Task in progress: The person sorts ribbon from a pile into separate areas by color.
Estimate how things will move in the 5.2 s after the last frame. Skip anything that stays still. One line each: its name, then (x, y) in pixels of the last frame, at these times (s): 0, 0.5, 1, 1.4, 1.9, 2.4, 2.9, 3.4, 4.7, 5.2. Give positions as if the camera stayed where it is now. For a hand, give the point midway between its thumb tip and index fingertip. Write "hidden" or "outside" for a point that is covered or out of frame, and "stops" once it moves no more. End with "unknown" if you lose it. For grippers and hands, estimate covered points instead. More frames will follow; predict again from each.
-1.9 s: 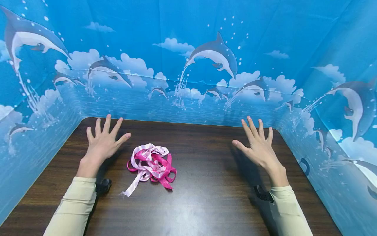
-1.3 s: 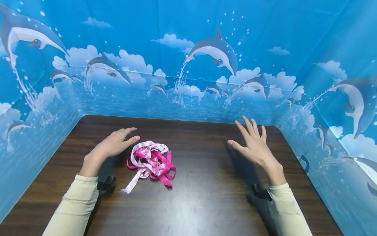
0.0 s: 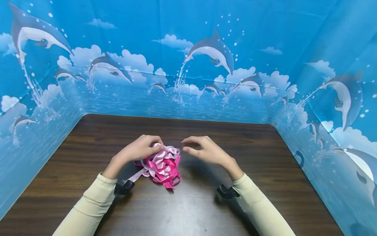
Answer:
light pink satin ribbon: (161, 147) (169, 142) (172, 139) (174, 139) (172, 135) (176, 132) (175, 128) (174, 122) (184, 122) (186, 125)
long light pink satin ribbon: (153, 170) (162, 168) (159, 166) stops
left hand: (158, 148) (165, 143) (163, 138) (163, 137) (154, 131) (146, 125) (127, 118) (112, 111) (127, 116) (131, 119)
right hand: (178, 147) (165, 146) (171, 139) (174, 140) (183, 140) (198, 139) (216, 133) (230, 130) (232, 126) (234, 127)

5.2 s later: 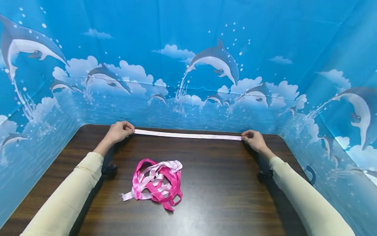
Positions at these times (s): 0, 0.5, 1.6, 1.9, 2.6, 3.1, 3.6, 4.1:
left hand: (130, 130) (126, 131) (135, 156) (142, 163) (146, 170) (151, 165) (151, 161) (157, 166)
right hand: (238, 137) (241, 136) (219, 142) (206, 147) (176, 160) (158, 167) (165, 163) (168, 170)

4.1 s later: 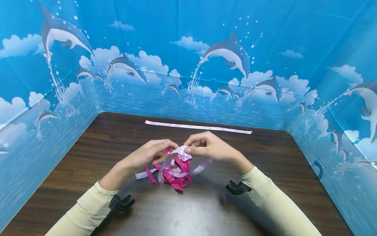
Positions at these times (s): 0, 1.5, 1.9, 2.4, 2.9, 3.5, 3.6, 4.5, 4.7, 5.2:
light pink satin ribbon: (179, 150) (194, 138) (200, 134) (199, 132) (195, 134) stops
left hand: (170, 147) (153, 136) (153, 130) (144, 128) (138, 129) (140, 128) (140, 128) (135, 121) (134, 117) (150, 137)
right hand: (181, 151) (230, 140) (244, 135) (250, 135) (244, 138) (247, 140) (247, 140) (252, 132) (250, 130) (234, 132)

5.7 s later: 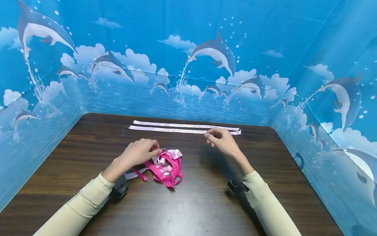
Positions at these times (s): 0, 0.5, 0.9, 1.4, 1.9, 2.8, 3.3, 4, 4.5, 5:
long light pink satin ribbon: (160, 159) (162, 156) (174, 145) (176, 147) (176, 142) (180, 160) (188, 159) (180, 141) (173, 125) (170, 118)
left hand: (154, 152) (155, 154) (165, 149) (168, 144) (165, 137) (180, 152) (181, 161) (167, 138) (142, 114) (119, 103)
right hand: (201, 136) (193, 143) (182, 144) (175, 152) (181, 151) (184, 158) (186, 156) (189, 148) (201, 139) (216, 131)

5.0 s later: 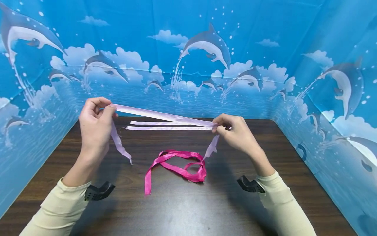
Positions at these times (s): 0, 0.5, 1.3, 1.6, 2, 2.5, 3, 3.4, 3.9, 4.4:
long light pink satin ribbon: (164, 116) (165, 112) (186, 122) (183, 127) (182, 129) (180, 131) (178, 135) stops
left hand: (108, 103) (95, 99) (120, 119) (120, 135) (111, 136) (106, 133) (103, 133) (104, 135) (101, 133) (120, 124)
right hand: (211, 127) (225, 118) (241, 116) (244, 117) (246, 120) (247, 126) (245, 130) (244, 131) (252, 126) (229, 118)

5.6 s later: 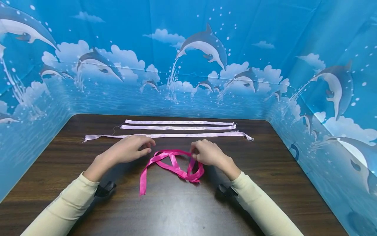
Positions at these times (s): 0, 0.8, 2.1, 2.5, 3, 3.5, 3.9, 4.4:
hot pink satin ribbon: (172, 156) (176, 157) (185, 129) (181, 124) (178, 122) (176, 124) (177, 128) (177, 136)
left hand: (149, 149) (170, 161) (142, 134) (129, 124) (118, 119) (112, 120) (113, 125) (115, 134)
right hand: (187, 156) (177, 157) (219, 128) (225, 128) (229, 127) (230, 128) (231, 132) (230, 138)

